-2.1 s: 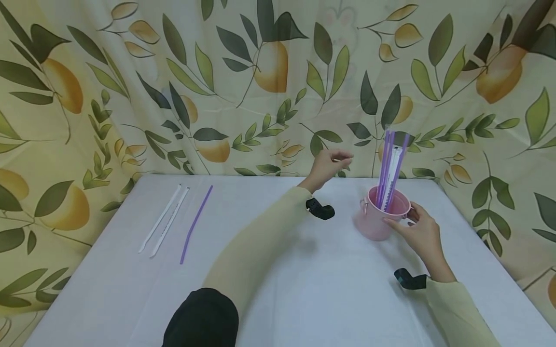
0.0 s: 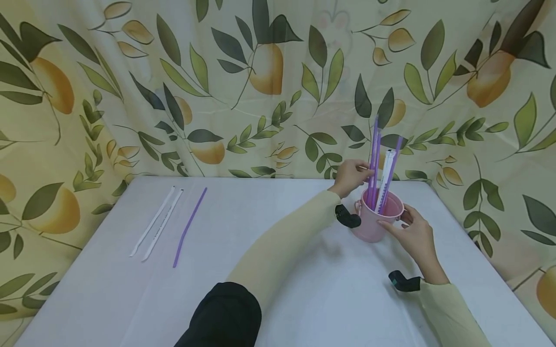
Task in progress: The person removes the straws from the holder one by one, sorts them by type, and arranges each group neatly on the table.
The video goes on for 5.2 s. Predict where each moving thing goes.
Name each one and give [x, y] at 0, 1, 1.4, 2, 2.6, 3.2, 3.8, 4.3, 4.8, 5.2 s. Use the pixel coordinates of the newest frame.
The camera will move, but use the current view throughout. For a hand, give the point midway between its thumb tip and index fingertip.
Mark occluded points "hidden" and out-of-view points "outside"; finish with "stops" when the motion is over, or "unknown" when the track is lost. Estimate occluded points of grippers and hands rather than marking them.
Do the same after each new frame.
purple plastic straw: [373, 165] [377, 158] [373, 152] [359, 137] [342, 151] [321, 176] [285, 192] [250, 199] [214, 204] [206, 210]
left hand: [383, 171] [387, 164] [384, 154] [371, 136] [355, 149] [334, 172] [299, 188] [264, 193] [230, 196] [219, 204]

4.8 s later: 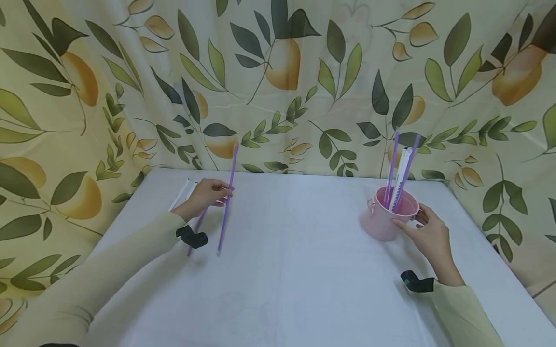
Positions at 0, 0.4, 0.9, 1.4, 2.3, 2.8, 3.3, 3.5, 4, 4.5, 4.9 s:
purple plastic straw: [228, 198] [219, 203] [213, 211] [213, 215] stops
left hand: [243, 191] [233, 198] [227, 204] [226, 207] [225, 209] [225, 209] [223, 210] [222, 210] [219, 208] [220, 203] [227, 197]

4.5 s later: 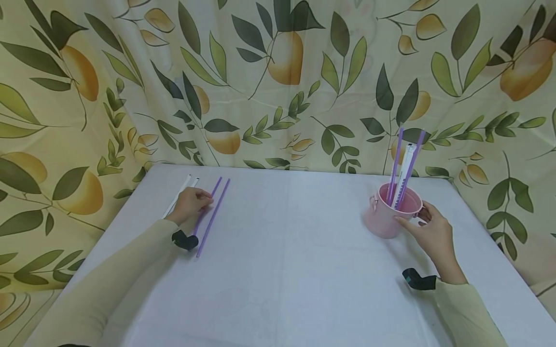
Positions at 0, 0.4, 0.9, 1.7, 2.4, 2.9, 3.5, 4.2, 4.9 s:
left hand: [221, 199] [229, 194] [241, 189] [276, 176] [315, 165] [351, 166] [379, 165] [399, 169] [406, 174]

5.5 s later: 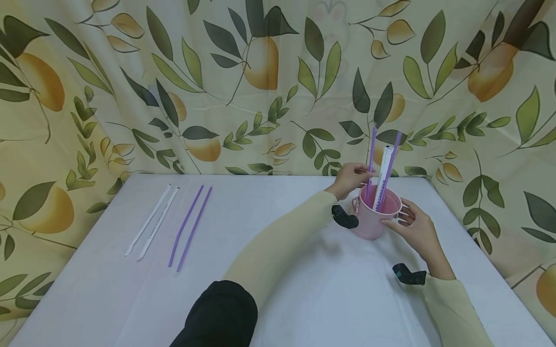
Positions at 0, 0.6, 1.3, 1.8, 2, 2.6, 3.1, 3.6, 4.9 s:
purple plastic straw: [371, 167] [365, 166] [360, 147] [341, 141] [329, 145] [303, 172] [265, 187] [231, 201] [207, 220]
left hand: [384, 173] [377, 168] [374, 146] [353, 134] [342, 138] [315, 163] [278, 177] [245, 185] [223, 210]

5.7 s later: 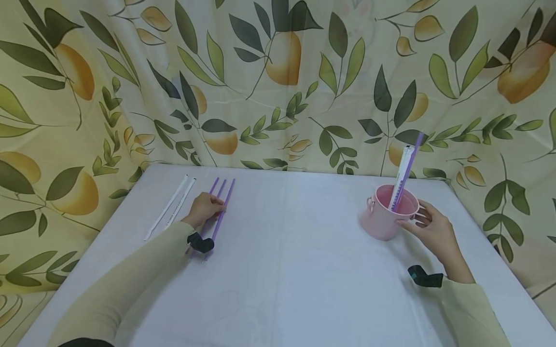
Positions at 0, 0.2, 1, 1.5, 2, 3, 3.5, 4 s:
left hand: [235, 207] [235, 207] [233, 206] [232, 198] [236, 184] [293, 163] [338, 159] [377, 163]

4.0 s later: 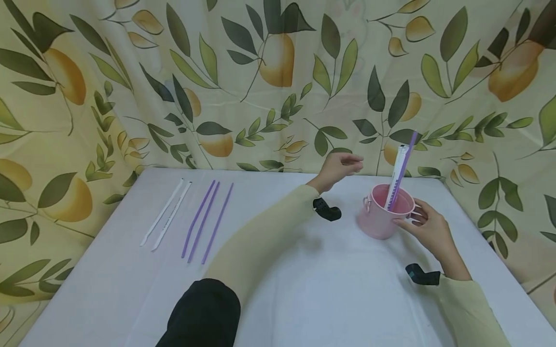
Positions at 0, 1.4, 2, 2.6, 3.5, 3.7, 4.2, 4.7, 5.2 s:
white paper-wrapped straw: [394, 176] [395, 178] [386, 175] [379, 171] [378, 157] [376, 152] [364, 150] [341, 167] [314, 182]
left hand: [372, 163] [405, 182] [397, 176] [390, 169] [390, 153] [388, 146] [376, 140] [354, 159] [328, 172]

